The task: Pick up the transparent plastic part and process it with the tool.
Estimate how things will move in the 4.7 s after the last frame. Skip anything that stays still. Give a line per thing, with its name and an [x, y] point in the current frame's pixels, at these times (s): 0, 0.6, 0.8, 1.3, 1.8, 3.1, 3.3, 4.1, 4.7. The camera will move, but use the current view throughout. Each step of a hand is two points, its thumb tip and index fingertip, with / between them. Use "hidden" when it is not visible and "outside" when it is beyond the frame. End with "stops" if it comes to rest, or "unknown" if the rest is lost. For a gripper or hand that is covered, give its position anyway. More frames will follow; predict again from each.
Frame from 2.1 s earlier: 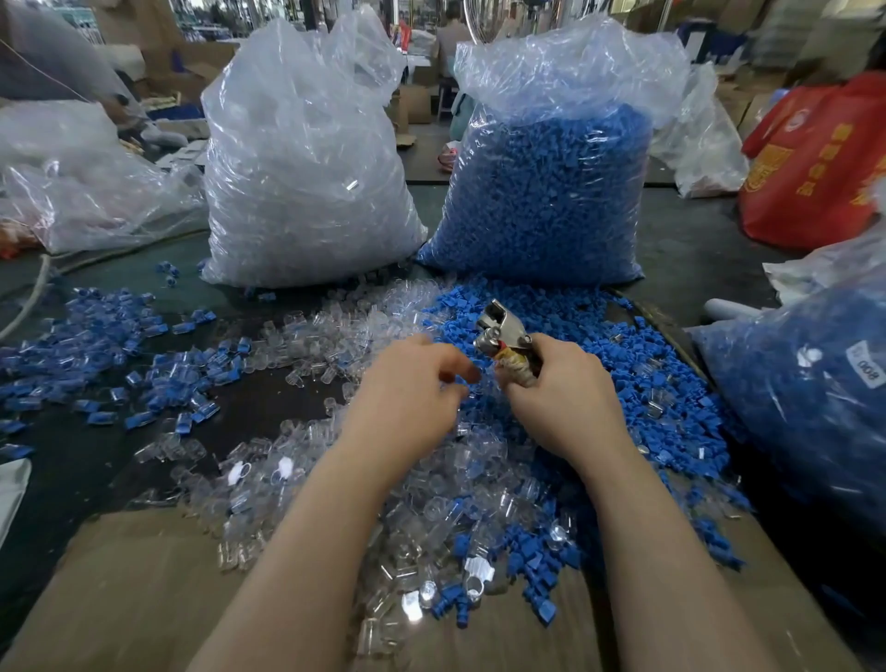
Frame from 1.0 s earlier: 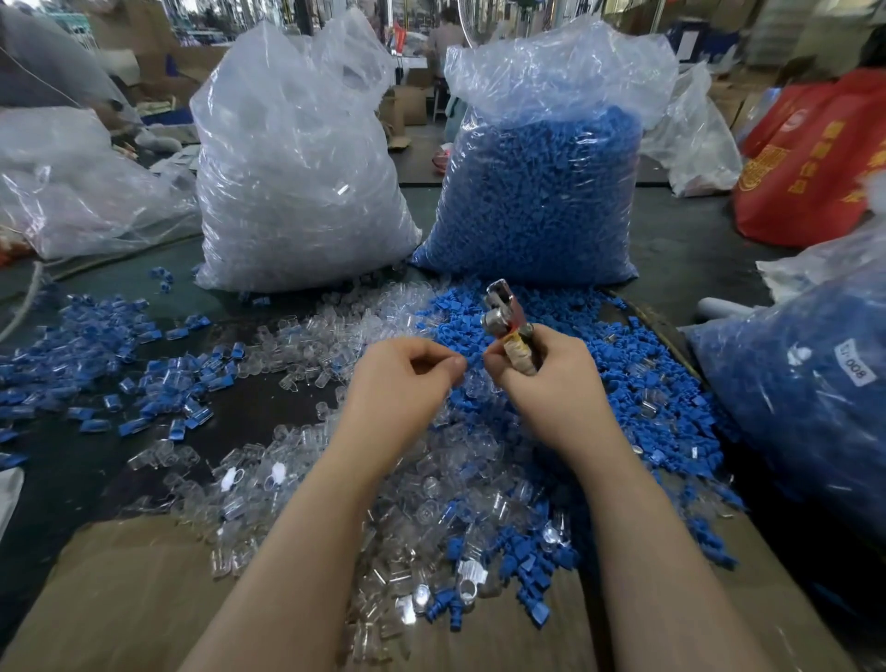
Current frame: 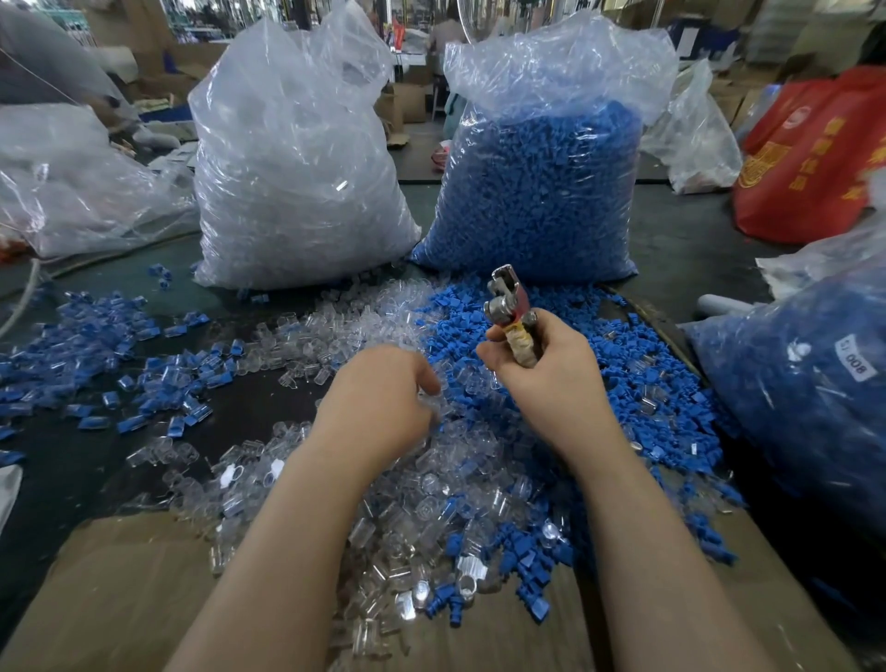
metal pliers with yellow taped handles: [516, 326] [504, 332] [503, 331] [515, 325] [519, 318] [507, 323] [508, 323] [507, 330] [489, 356]
transparent plastic part: hidden hidden [441, 401] [443, 355] [446, 336] [457, 336] [458, 332] [446, 324] [443, 323]
left hand: [440, 410]/[443, 385] [438, 397]/[441, 390] [435, 391]/[442, 397] [444, 359]/[451, 342] [447, 356]/[446, 326] [467, 356]/[463, 329] [468, 353]/[463, 327] [456, 343]/[451, 320] [452, 342]/[439, 316]
right hand: [477, 341]/[493, 342] [468, 348]/[478, 347] [465, 350]/[479, 351] [470, 346]/[483, 344] [478, 335]/[486, 334] [470, 338]/[480, 339] [470, 338]/[481, 337] [476, 347]/[479, 347] [470, 377]/[472, 368]

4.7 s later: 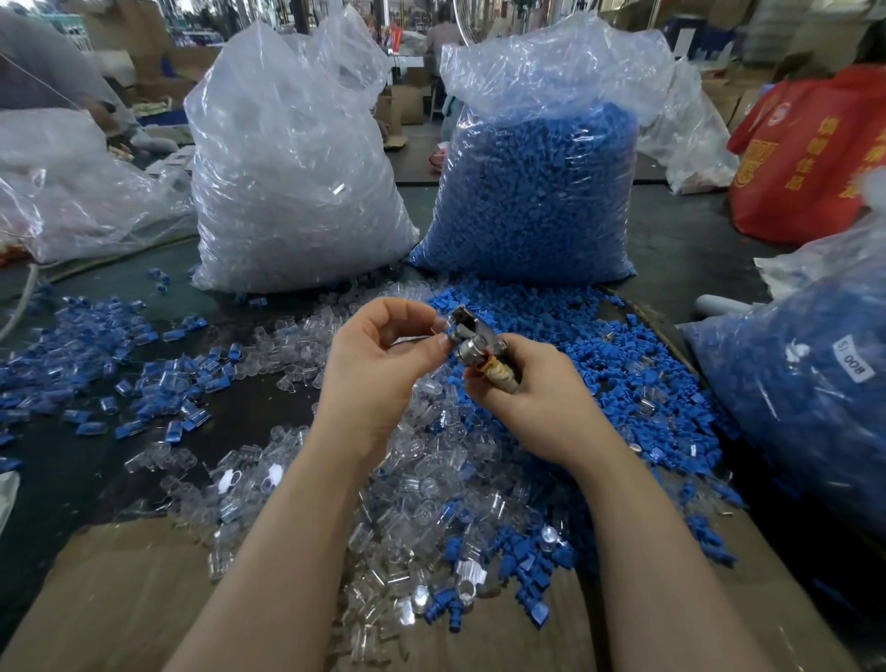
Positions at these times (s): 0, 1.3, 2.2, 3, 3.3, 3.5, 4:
metal pliers with yellow taped handles: [487, 359] [495, 351] [486, 359] [492, 312] [496, 314] [500, 312] [504, 313]
transparent plastic part: [442, 327] [276, 328] hidden hidden hidden hidden hidden
left hand: [450, 346]/[437, 319] [270, 323]/[278, 322] [480, 336]/[475, 353] [455, 380]/[468, 375] [477, 393]/[491, 380] [494, 405]/[495, 396] [490, 416]/[491, 410]
right hand: [469, 381]/[471, 372] [494, 377]/[502, 379] [492, 380]/[493, 371] [510, 365]/[511, 352] [510, 362]/[506, 359] [508, 356]/[504, 355] [499, 361]/[502, 369]

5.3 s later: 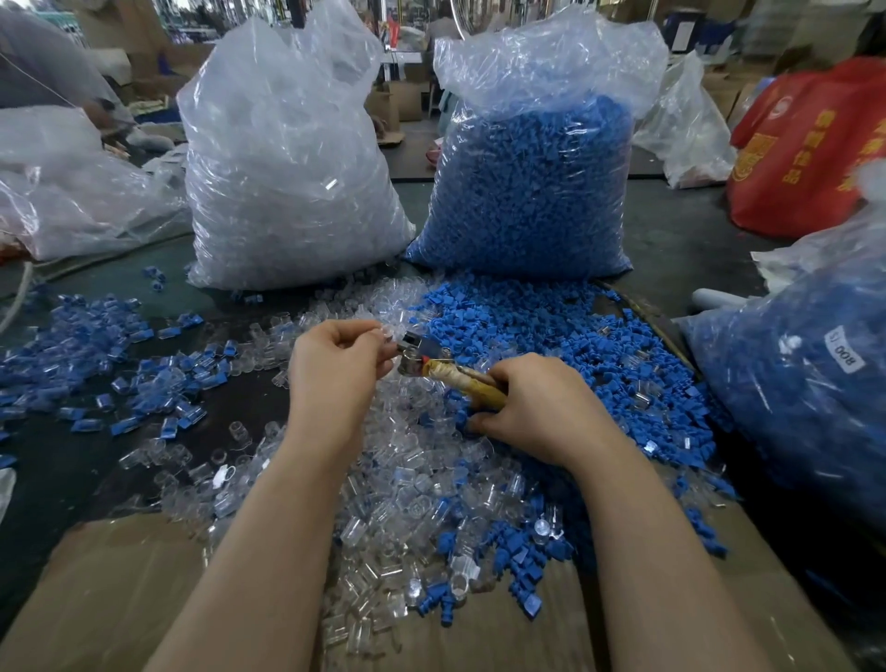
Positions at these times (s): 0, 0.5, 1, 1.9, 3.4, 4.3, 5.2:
metal pliers with yellow taped handles: [446, 371] [468, 329] [500, 282] [486, 286] [476, 321] [462, 344] [464, 351]
transparent plastic part: [386, 334] [405, 339] [445, 337] [450, 329] [413, 302] [403, 301] [408, 309]
small blue plastic insert: hidden hidden hidden [461, 333] [422, 312] [409, 310] [413, 316]
left hand: [376, 335]/[380, 327] [395, 339]/[392, 332] [441, 333]/[447, 325] [447, 346]/[451, 329] [420, 322]/[409, 297] [410, 320]/[397, 290] [421, 325]/[404, 295]
right hand: [464, 417]/[487, 408] [469, 360]/[488, 376] [472, 330]/[476, 320] [465, 337]/[474, 320] [472, 383]/[471, 369] [480, 410]/[464, 374] [494, 403]/[475, 380]

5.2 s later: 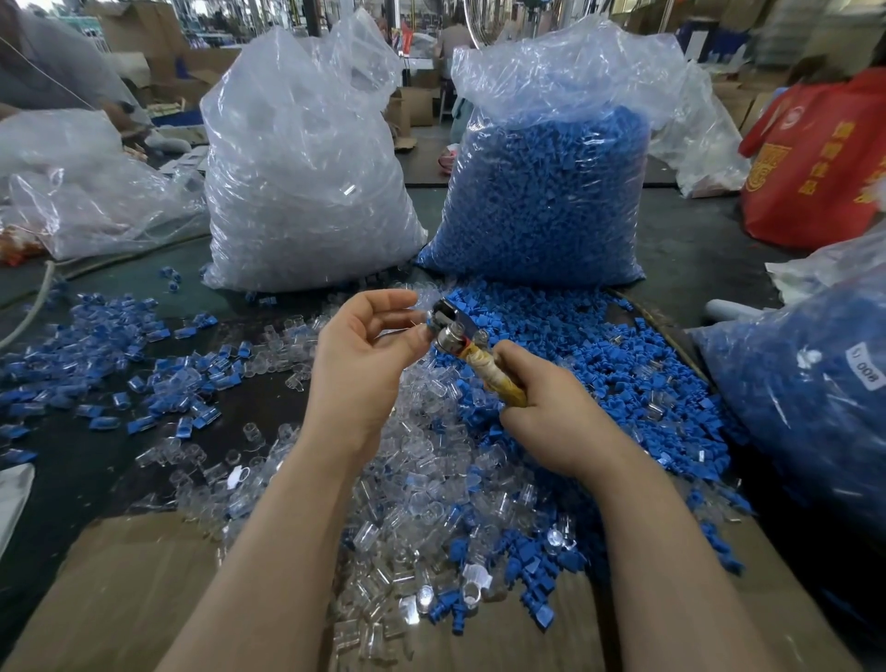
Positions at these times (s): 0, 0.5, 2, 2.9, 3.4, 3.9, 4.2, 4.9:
metal pliers with yellow taped handles: [478, 358] [472, 355] [466, 360] [456, 361] [500, 331] [475, 355] [448, 378] [477, 332]
transparent plastic part: [424, 314] [417, 310] [414, 317] [406, 314] [203, 358] hidden hidden hidden
small blue plastic insert: [428, 321] [422, 319] [416, 325] [401, 323] [200, 359] hidden hidden hidden
left hand: [435, 331]/[420, 301] [422, 330]/[411, 297] [413, 334]/[407, 297] [399, 334]/[400, 303] [200, 367]/[216, 355] [356, 342]/[359, 333] [409, 392]/[407, 381] [421, 390]/[419, 388]
right hand: [507, 409]/[489, 386] [493, 412]/[485, 379] [489, 417]/[481, 383] [491, 407]/[481, 379] [516, 355]/[519, 348] [473, 406]/[490, 407] [468, 415]/[489, 412] [483, 380]/[503, 384]

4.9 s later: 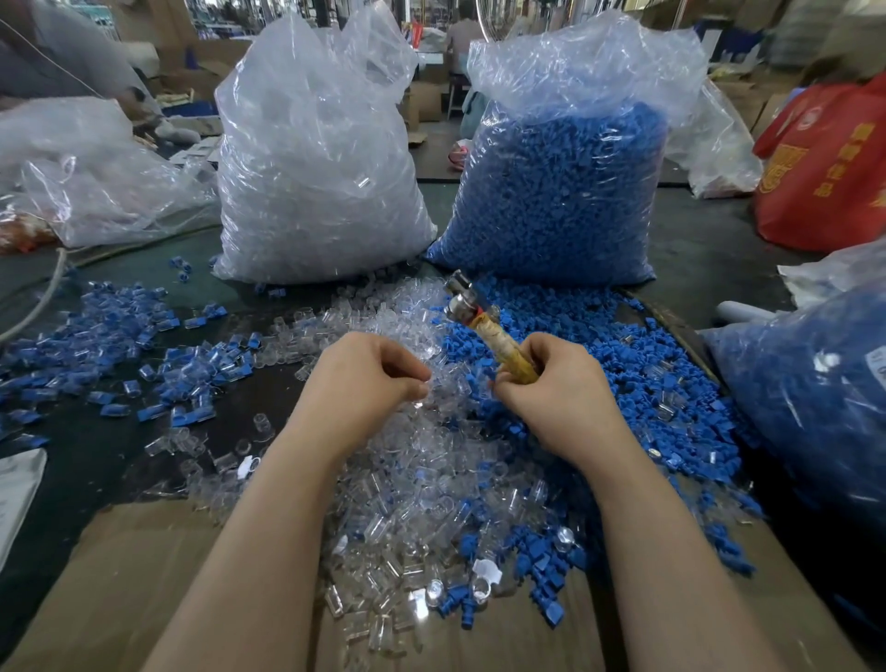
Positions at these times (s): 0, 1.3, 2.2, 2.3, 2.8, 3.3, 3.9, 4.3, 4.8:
metal pliers with yellow taped handles: [489, 328] [504, 306] [505, 294] [501, 298] [503, 295] [504, 298] [493, 305] [488, 312] [481, 345]
transparent plastic part: hidden [444, 382] [459, 338] [463, 344] [463, 338] [459, 323] [462, 333] [463, 338] [428, 304]
small blue plastic insert: hidden hidden [471, 343] [472, 345] [470, 338] [462, 329] [468, 336] [468, 340] [430, 310]
left hand: [431, 386]/[429, 383] [454, 378]/[436, 382] [465, 360]/[459, 332] [462, 366]/[467, 337] [470, 356]/[470, 326] [460, 341]/[457, 316] [460, 348]/[460, 331] [460, 351]/[460, 334] [429, 322]/[419, 301]
right hand: [494, 377]/[515, 381] [486, 346]/[501, 363] [478, 343]/[490, 353] [475, 345]/[486, 357] [476, 340]/[478, 347] [481, 341]/[479, 347] [471, 347]/[477, 352] [469, 351]/[474, 354] [475, 398]/[487, 381]

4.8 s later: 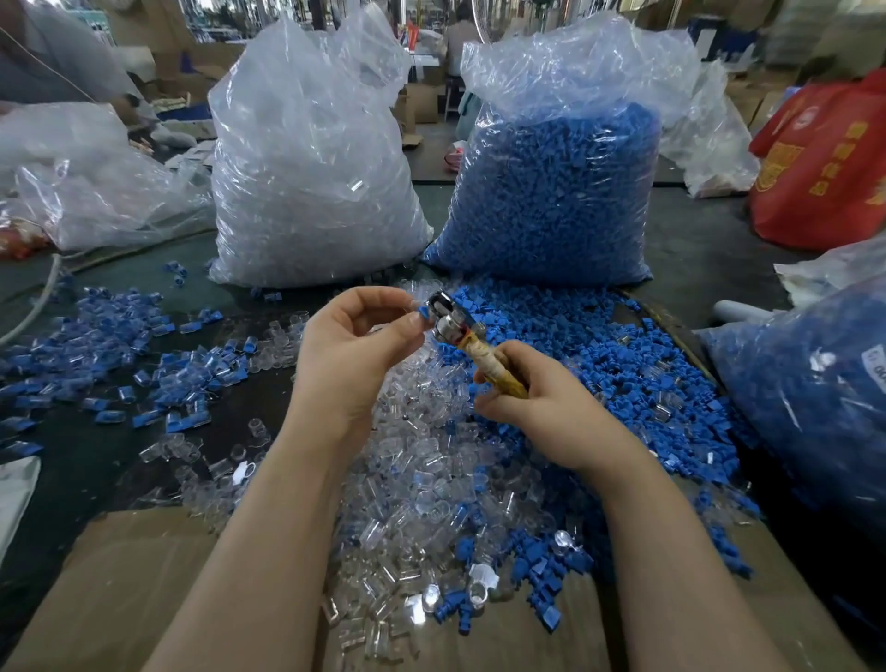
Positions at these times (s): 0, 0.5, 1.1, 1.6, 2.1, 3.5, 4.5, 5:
metal pliers with yellow taped handles: [476, 348] [473, 353] [473, 355] [507, 346] [498, 346] [487, 353] [446, 393] [501, 311]
transparent plastic part: [422, 308] [424, 313] [426, 315] [250, 334] hidden hidden hidden hidden
transparent plastic part: hidden hidden hidden hidden hidden [433, 342] [383, 319] [441, 327]
small blue plastic insert: [424, 313] [427, 318] [428, 322] [248, 336] hidden hidden hidden hidden
left hand: [424, 325]/[413, 305] [425, 328]/[417, 304] [430, 330]/[422, 300] [244, 330]/[251, 325] [204, 338]/[213, 328] [422, 344]/[429, 342] [388, 330]/[381, 315] [449, 346]/[437, 323]
right hand: [470, 401]/[482, 384] [478, 405]/[487, 389] [498, 405]/[496, 392] [513, 360]/[521, 359] [498, 379]/[516, 394] [490, 389]/[497, 397] [472, 406]/[481, 403] [482, 345]/[493, 357]

